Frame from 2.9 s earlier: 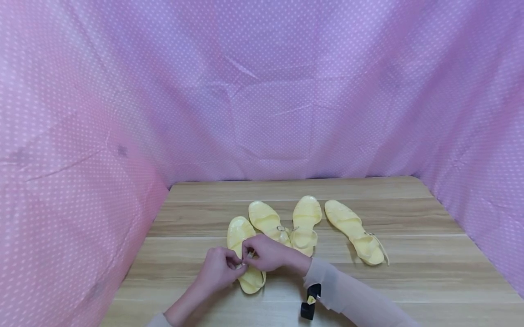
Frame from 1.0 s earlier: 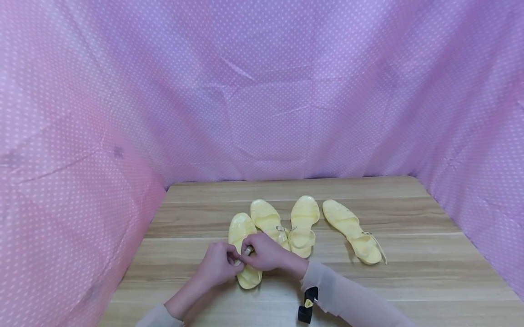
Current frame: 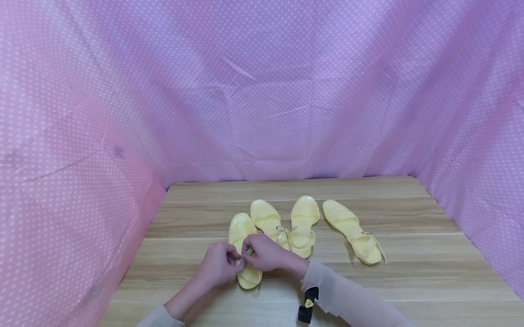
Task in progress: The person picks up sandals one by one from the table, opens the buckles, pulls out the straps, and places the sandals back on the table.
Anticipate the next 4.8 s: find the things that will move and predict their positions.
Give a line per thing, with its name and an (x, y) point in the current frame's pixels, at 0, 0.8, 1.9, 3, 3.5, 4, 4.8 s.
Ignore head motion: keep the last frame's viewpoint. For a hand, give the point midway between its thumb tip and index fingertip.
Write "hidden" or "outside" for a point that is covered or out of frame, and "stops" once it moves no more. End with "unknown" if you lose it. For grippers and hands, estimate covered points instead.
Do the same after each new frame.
left hand: (238, 267) (240, 267) (234, 250) (236, 259) stops
right hand: (239, 260) (238, 260) (230, 251) (239, 257) stops

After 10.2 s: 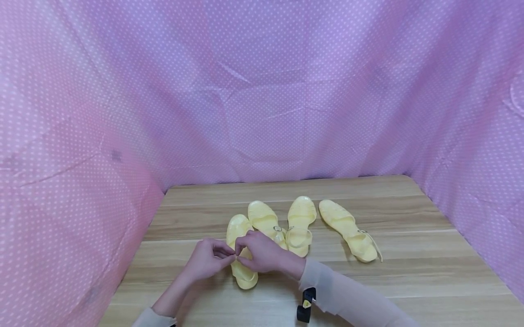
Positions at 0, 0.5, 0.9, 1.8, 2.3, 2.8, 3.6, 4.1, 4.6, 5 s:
yellow sandal: (242, 253) (242, 253) (241, 252) (241, 252) (241, 251) (233, 238) (224, 237) stops
yellow sandal: (267, 229) (267, 229) (267, 229) (267, 229) (267, 229) (267, 229) (268, 223) (266, 231) (272, 262) (274, 267)
left hand: (232, 259) (234, 260) (233, 259) (233, 259) (229, 218) (233, 208) (255, 206) (254, 216) (255, 243) (284, 265)
right hand: (235, 261) (235, 261) (234, 262) (234, 262) (231, 277) (222, 264) (246, 246) (263, 250) (275, 283) (283, 280)

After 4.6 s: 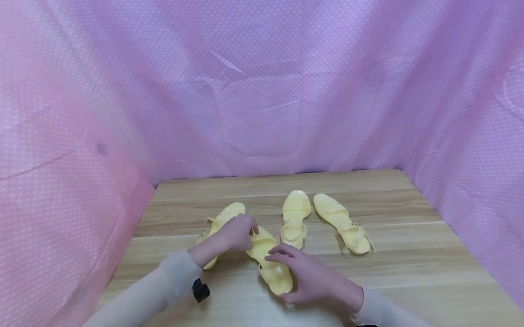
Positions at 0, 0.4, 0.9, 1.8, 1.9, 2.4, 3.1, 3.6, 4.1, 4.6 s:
left hand: (250, 239) (280, 261) (281, 269) (283, 271) (283, 271) (282, 273) (280, 273) (280, 272) (283, 263) (280, 268)
right hand: (271, 279) (279, 276) (287, 272) (284, 269) (284, 269) (286, 272) (280, 272) (281, 271) (283, 264) (281, 268)

